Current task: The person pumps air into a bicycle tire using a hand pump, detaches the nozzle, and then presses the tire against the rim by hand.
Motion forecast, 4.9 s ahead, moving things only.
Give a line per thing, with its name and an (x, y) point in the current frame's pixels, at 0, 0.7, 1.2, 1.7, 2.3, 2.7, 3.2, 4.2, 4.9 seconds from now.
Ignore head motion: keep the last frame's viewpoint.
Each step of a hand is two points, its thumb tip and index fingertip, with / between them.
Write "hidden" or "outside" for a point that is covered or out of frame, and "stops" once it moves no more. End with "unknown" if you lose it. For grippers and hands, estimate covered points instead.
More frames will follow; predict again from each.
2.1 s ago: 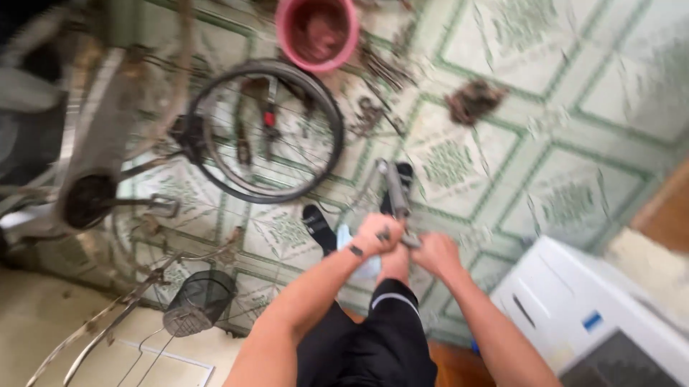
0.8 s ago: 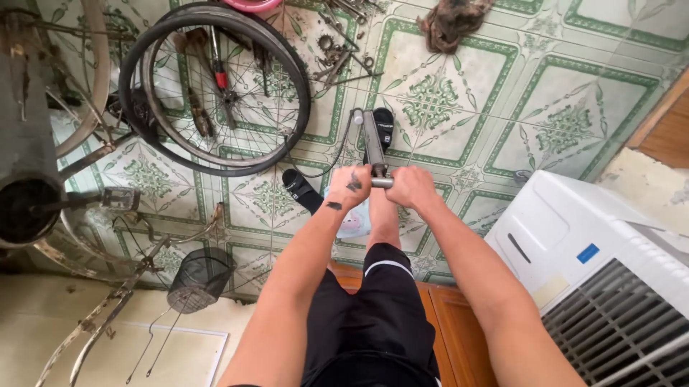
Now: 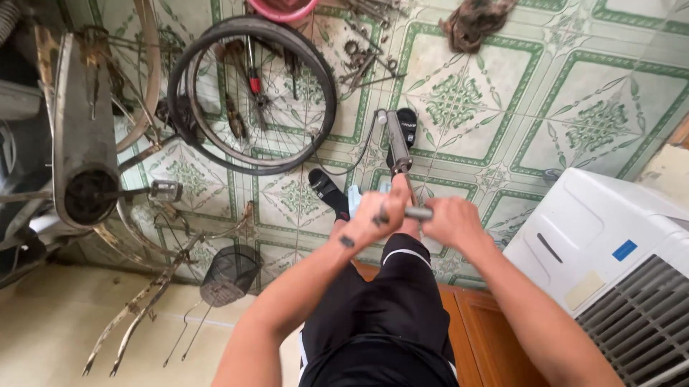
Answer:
grey metal bicycle floor pump: (402, 163) (396, 170) (396, 162) (390, 161) (387, 174) (386, 168) (389, 192) (398, 194) (386, 165)
left hand: (401, 207)/(397, 207) (394, 246)/(400, 235) (389, 192)/(387, 192) (385, 192)/(383, 194) (388, 206)/(389, 201) (378, 187)/(376, 187) (398, 292)/(404, 285) (401, 298)/(416, 290) (375, 176)/(376, 177)
right hand: (424, 217)/(428, 214) (431, 254)/(436, 242) (410, 199)/(415, 199) (411, 198)/(417, 195) (409, 212)/(416, 212) (398, 192)/(403, 189) (436, 298)/(436, 284) (441, 306)/(441, 289) (399, 187)/(404, 185)

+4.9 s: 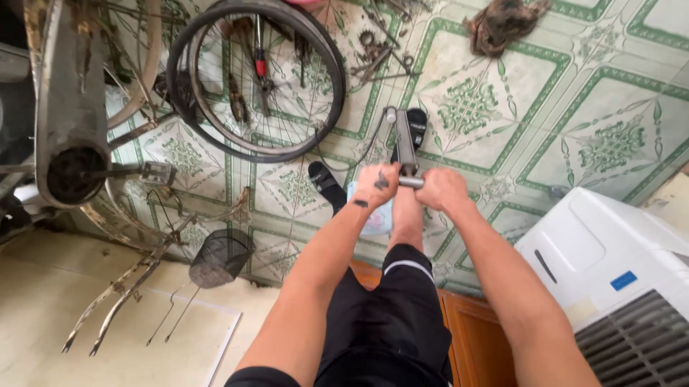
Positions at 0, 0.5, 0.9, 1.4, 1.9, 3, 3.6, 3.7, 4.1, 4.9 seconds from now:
grey metal bicycle floor pump: (408, 163) (405, 205) (407, 174) (407, 184) (409, 195) (417, 190) (418, 184) (416, 186) (408, 223) (416, 186)
left hand: (395, 174)/(396, 174) (413, 338)/(423, 325) (404, 198)/(402, 199) (404, 236)/(406, 227) (420, 249)/(423, 244) (432, 251)/(436, 247) (409, 196)/(408, 197) (417, 219)/(417, 217) (464, 332)/(470, 323) (412, 221)/(410, 219)
right hand: (420, 189)/(424, 187) (449, 351)/(453, 325) (425, 210)/(430, 208) (436, 241)/(440, 234) (446, 258)/(451, 251) (466, 247)/(472, 234) (430, 207)/(436, 203) (440, 224)/(446, 217) unknown

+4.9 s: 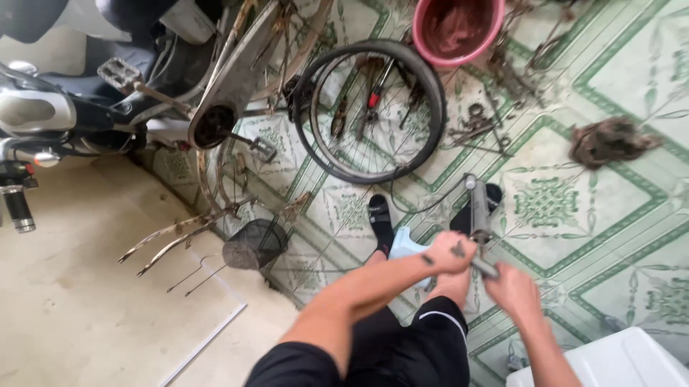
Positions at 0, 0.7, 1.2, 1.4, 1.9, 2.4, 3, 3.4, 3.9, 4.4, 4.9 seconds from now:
grey metal bicycle floor pump: (481, 233) (485, 232) (485, 236) (478, 245) (470, 225) (470, 240) (463, 232) (465, 228) (461, 234) (466, 227) (470, 264)
left hand: (466, 261)/(462, 260) (473, 252)/(466, 252) (470, 272)/(466, 272) (465, 369)/(464, 359) (457, 242)/(454, 239) (454, 298)/(455, 293) (453, 248)/(447, 248) (447, 248)/(444, 245) (445, 278)/(444, 273) (452, 234)/(449, 235) (453, 355)/(462, 350)
right hand: (488, 279)/(493, 276) (488, 269)/(491, 271) (490, 297)/(496, 290) (498, 383)/(494, 369) (476, 258)/(477, 261) (474, 324)/(482, 322) (466, 266)/(470, 268) (471, 265)/(474, 266) (463, 297)/(468, 301) (471, 253)/(475, 256) (466, 376)/(478, 372)

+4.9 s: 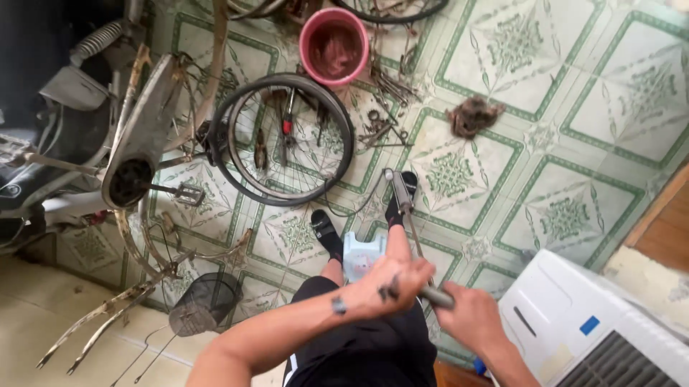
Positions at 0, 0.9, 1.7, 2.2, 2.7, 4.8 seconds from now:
grey metal bicycle floor pump: (405, 206) (386, 201) (389, 201) (387, 203) (399, 192) (413, 210)
left hand: (415, 281)/(420, 274) (391, 260)/(398, 250) (386, 207)/(385, 209) (400, 295)/(410, 288) (392, 205)/(392, 204) (419, 225)/(413, 232)
right hand: (433, 299)/(441, 293) (419, 271)/(426, 267) (399, 217)/(404, 216) (434, 308)/(439, 296) (413, 215)/(415, 214) (432, 236)/(436, 226)

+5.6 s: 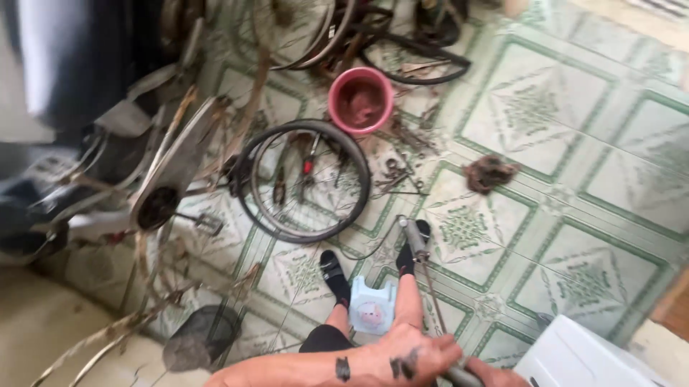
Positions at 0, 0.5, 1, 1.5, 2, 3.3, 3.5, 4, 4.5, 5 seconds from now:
grey metal bicycle floor pump: (421, 256) (422, 252) (422, 260) (404, 250) (409, 254) (392, 257) (402, 260) (413, 260) (395, 264) (425, 259)
left hand: (433, 365)/(439, 357) (417, 263)/(415, 268) (431, 336)/(439, 332) (406, 270)/(404, 270) (407, 277)/(410, 276) (416, 360)/(424, 344) (429, 341)/(432, 333) (408, 270)/(408, 272) (398, 369)/(408, 361) (418, 273)/(417, 271)

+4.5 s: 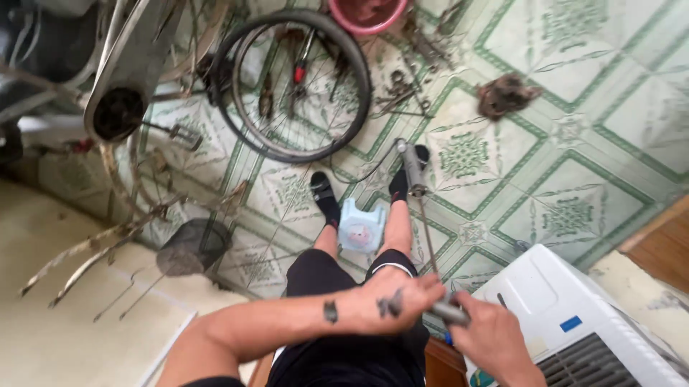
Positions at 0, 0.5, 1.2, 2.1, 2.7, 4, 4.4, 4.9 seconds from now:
grey metal bicycle floor pump: (418, 190) (445, 182) (492, 189) (457, 188) (452, 178) (436, 180) (446, 180) (430, 180)
left hand: (419, 296)/(429, 289) (436, 196)/(435, 194) (431, 271)/(457, 258) (419, 210)/(426, 204) (421, 196)/(432, 192) (426, 188)/(425, 186) (430, 218)/(427, 217) (430, 221)/(433, 216)
right hand: (454, 312)/(454, 295) (449, 212)/(454, 212) (467, 298)/(470, 283) (458, 232)/(465, 222) (446, 219)/(448, 213) (440, 201)/(445, 203) (452, 239)/(457, 236) (442, 237)/(445, 239)

